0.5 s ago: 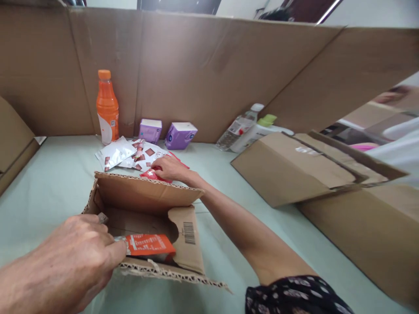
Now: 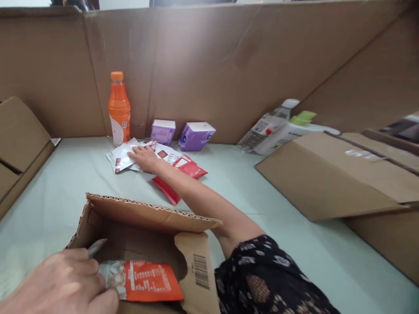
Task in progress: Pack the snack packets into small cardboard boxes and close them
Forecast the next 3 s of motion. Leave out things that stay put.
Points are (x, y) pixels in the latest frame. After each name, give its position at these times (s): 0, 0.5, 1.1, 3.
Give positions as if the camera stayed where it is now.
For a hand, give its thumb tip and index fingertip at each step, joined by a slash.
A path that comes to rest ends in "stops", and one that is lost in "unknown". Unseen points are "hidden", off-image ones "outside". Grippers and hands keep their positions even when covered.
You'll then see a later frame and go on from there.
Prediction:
small cardboard box with taped flaps: (154, 252) (146, 267) (143, 263) (145, 251)
white snack packet with brown squares: (124, 155) (127, 139) (141, 251) (137, 262)
right hand: (136, 158)/(127, 154) (149, 146)/(137, 147) (186, 242)/(159, 248) (264, 245)/outside

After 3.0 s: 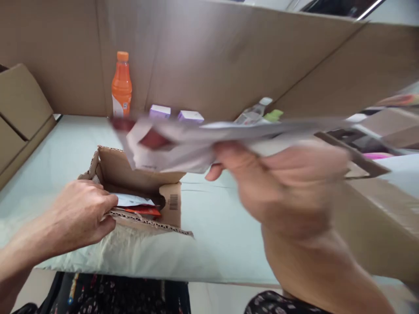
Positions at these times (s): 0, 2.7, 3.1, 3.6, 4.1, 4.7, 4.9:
small cardboard box with taped flaps: (137, 194) (129, 206) (137, 194) (133, 198) (135, 193) (135, 194) (137, 190)
white snack packet with brown squares: (196, 144) (126, 193) (126, 193) (126, 193) (126, 193) hidden hidden
white snack packet with brown squares: hidden (148, 152) (156, 146) stops
left hand: (101, 214)/(103, 217) (78, 215)/(109, 199) (98, 214)/(118, 207) (90, 219)/(77, 181) (95, 209)/(77, 175) (96, 186)/(91, 168) (97, 187)/(96, 170)
right hand: (202, 152)/(212, 192) (143, 149)/(137, 144) (201, 183)/(191, 173) (209, 289)/(171, 234) (164, 187)/(149, 170) (173, 196)/(170, 179) (168, 196)/(166, 170)

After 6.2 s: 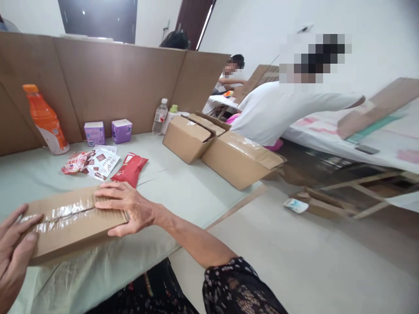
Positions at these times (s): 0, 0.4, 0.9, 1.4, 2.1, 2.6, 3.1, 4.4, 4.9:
small cardboard box with taped flaps: (75, 222) (132, 227) (227, 170) (228, 165) (215, 176) stops
small cardboard box with torn side flaps: outside outside outside outside outside outside (19, 227) (75, 214) (68, 214)
red snack packet: (130, 170) (130, 170) (130, 170) (130, 170) (130, 170) (130, 170) (130, 170) (117, 180) (132, 183)
right hand: (106, 236)/(93, 209) (168, 253)/(151, 218) (243, 178)/(248, 166) (240, 171)/(252, 159) (123, 191)/(121, 181) (119, 194)/(115, 185) (121, 191)/(118, 178) (124, 182)/(119, 180) (131, 184)/(134, 177)

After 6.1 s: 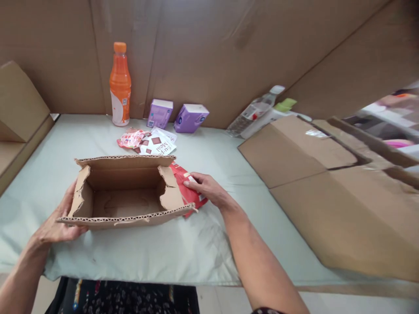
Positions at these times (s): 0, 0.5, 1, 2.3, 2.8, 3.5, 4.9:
small cardboard box with torn side flaps: (126, 194) (129, 192) (132, 192) stops
red snack packet: (188, 188) (187, 182) (216, 144) (188, 124) (146, 160) (131, 184) (127, 203)
left hand: (87, 220)/(76, 175) (90, 225)/(80, 176) stops
right hand: (181, 182)/(184, 185) (182, 176)/(185, 184) (229, 158)/(221, 173) (208, 142)/(195, 156) (167, 169)/(156, 169) (148, 187)/(140, 192) (180, 168)/(171, 170)

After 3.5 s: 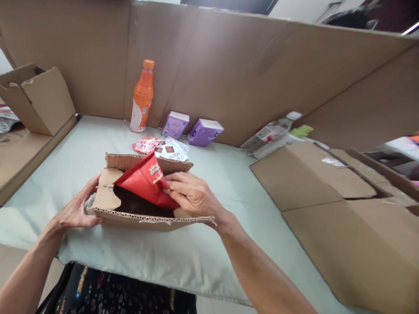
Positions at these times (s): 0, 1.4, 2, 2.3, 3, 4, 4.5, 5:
red snack packet: (147, 183) (142, 201) stops
white snack packet with brown squares: (170, 152) (170, 152) (169, 156) (168, 155) (165, 157) (156, 161) (151, 160) (155, 161)
left hand: (104, 219)/(103, 172) (103, 217)/(103, 173) (99, 220)/(100, 175) (94, 223)/(96, 177) (96, 222)/(99, 176) (102, 216)/(103, 175) stops
right hand: (165, 187)/(155, 191) (200, 173)/(190, 174) (178, 164)/(178, 157) (172, 168)/(175, 160) (171, 164)/(175, 158) (170, 169)/(172, 167) (164, 176)/(159, 169) (172, 168)/(168, 167)

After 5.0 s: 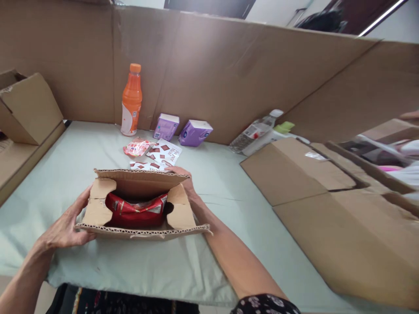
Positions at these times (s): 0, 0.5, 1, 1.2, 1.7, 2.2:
small cardboard box with torn side flaps: (139, 206) (138, 206) (140, 210) (140, 212) stops
white snack packet with brown squares: (147, 166) (179, 169) (213, 159) (187, 172) (166, 179) (150, 184)
right hand: (165, 172)/(162, 171) (197, 167)/(193, 175) (248, 168)/(238, 176) (220, 173)/(214, 180) (194, 176)/(185, 180) (167, 188)/(169, 193)

